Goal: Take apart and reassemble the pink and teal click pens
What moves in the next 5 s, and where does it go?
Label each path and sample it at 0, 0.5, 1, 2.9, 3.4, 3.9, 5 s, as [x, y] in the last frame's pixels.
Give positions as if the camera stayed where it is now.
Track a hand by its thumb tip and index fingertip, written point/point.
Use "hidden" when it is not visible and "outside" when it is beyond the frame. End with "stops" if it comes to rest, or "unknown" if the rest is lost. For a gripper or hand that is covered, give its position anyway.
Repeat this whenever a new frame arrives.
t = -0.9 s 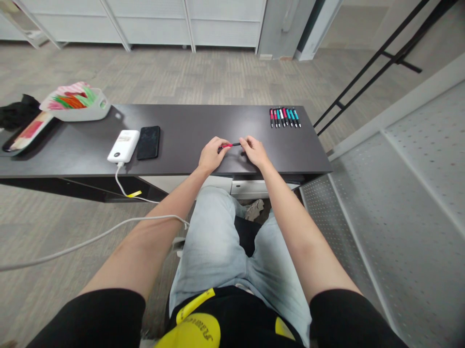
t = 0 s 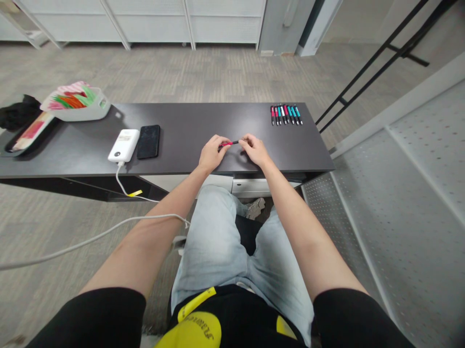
pink click pen with black grip: [230, 143] [231, 145] [232, 144] [228, 141] [212, 132] [226, 141] [231, 145]
left hand: [227, 147]/[229, 147] [228, 148]/[231, 148] [228, 148]/[230, 149] [224, 143]/[227, 144] [211, 135]/[212, 135] [224, 144]/[226, 145] [228, 148]/[231, 148]
right hand: [231, 136]/[242, 146] [230, 136]/[245, 149] [231, 134]/[245, 150] [232, 133]/[244, 147] [220, 140]/[218, 138] [243, 137]/[249, 138] [240, 139]/[246, 147]

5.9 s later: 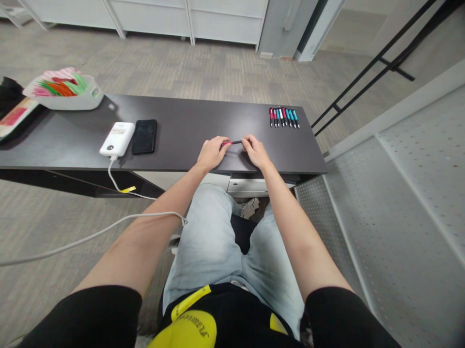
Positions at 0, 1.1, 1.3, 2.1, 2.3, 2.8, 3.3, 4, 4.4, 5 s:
pink click pen with black grip: [230, 143] [230, 143] [229, 144] [218, 133] [217, 136] [227, 140] [226, 140] [267, 118] stops
left hand: [227, 145]/[230, 146] [227, 146]/[231, 148] [225, 145]/[229, 149] [221, 135]/[221, 137] [222, 135]/[219, 138] [227, 142]/[225, 142] [220, 148]/[230, 145] [234, 150]/[224, 130] [234, 151]/[224, 130] [232, 149]/[223, 135]
right hand: [237, 138]/[243, 146] [237, 138]/[240, 145] [237, 141]/[240, 146] [235, 143]/[243, 148] [234, 147]/[236, 151] [232, 145]/[231, 143] [211, 148]/[222, 157] [269, 127]/[269, 129] unknown

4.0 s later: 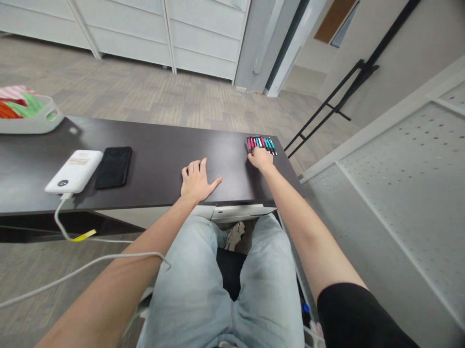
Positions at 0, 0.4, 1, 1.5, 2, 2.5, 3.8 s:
bunch of pink and teal click pens: [263, 144] [263, 144] [263, 144] [263, 144] [263, 144] [261, 143] [164, 139]
left hand: [219, 177]/[208, 156] [218, 178]/[208, 157] [217, 176]/[207, 161] [216, 175]/[208, 163] [197, 174]/[196, 161] [197, 174]/[195, 160] [198, 177]/[196, 165]

